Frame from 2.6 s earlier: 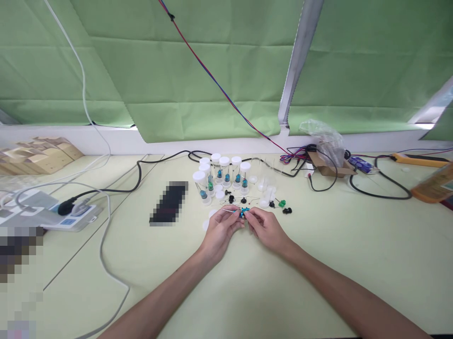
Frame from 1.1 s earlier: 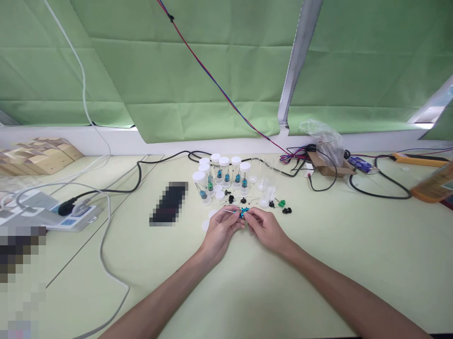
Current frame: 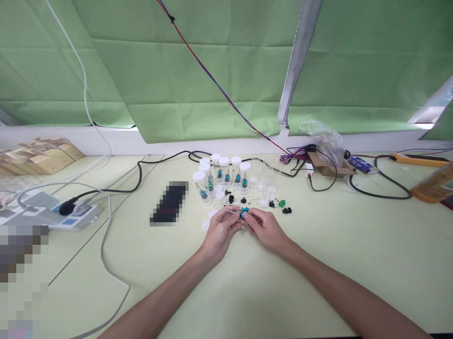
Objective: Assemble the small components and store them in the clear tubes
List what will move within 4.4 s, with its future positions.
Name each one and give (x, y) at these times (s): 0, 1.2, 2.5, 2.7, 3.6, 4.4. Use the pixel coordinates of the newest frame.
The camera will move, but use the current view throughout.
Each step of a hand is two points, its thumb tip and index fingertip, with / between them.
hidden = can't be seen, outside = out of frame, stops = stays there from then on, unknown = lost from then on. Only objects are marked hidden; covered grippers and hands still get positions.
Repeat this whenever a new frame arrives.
right hand: (245, 214)/(248, 226) (246, 213)/(252, 229) (245, 216)/(249, 228) (246, 214)/(250, 230) (247, 212)/(253, 234) (245, 215)/(251, 231)

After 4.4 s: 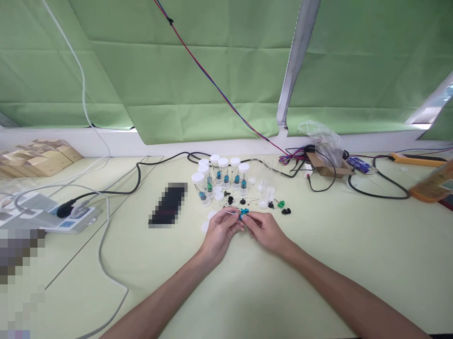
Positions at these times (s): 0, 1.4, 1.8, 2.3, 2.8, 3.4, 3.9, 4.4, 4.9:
right hand: (244, 217)/(250, 232) (245, 215)/(250, 233) (244, 216)/(248, 233) (245, 215)/(250, 235) (244, 216)/(248, 234) (244, 216)/(247, 233) (247, 212)/(252, 236) (243, 219)/(241, 222) (246, 214)/(252, 235)

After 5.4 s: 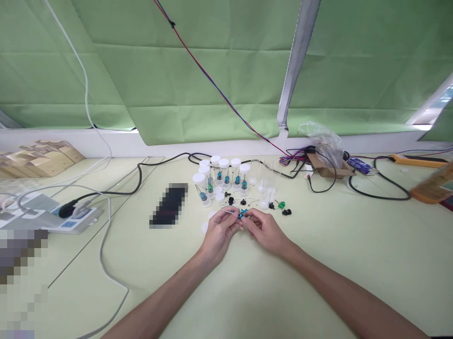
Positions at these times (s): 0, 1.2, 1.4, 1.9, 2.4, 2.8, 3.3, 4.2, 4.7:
right hand: (244, 218)/(244, 224) (244, 219)/(247, 230) (246, 217)/(250, 233) (247, 214)/(252, 237) (244, 219)/(247, 234) stops

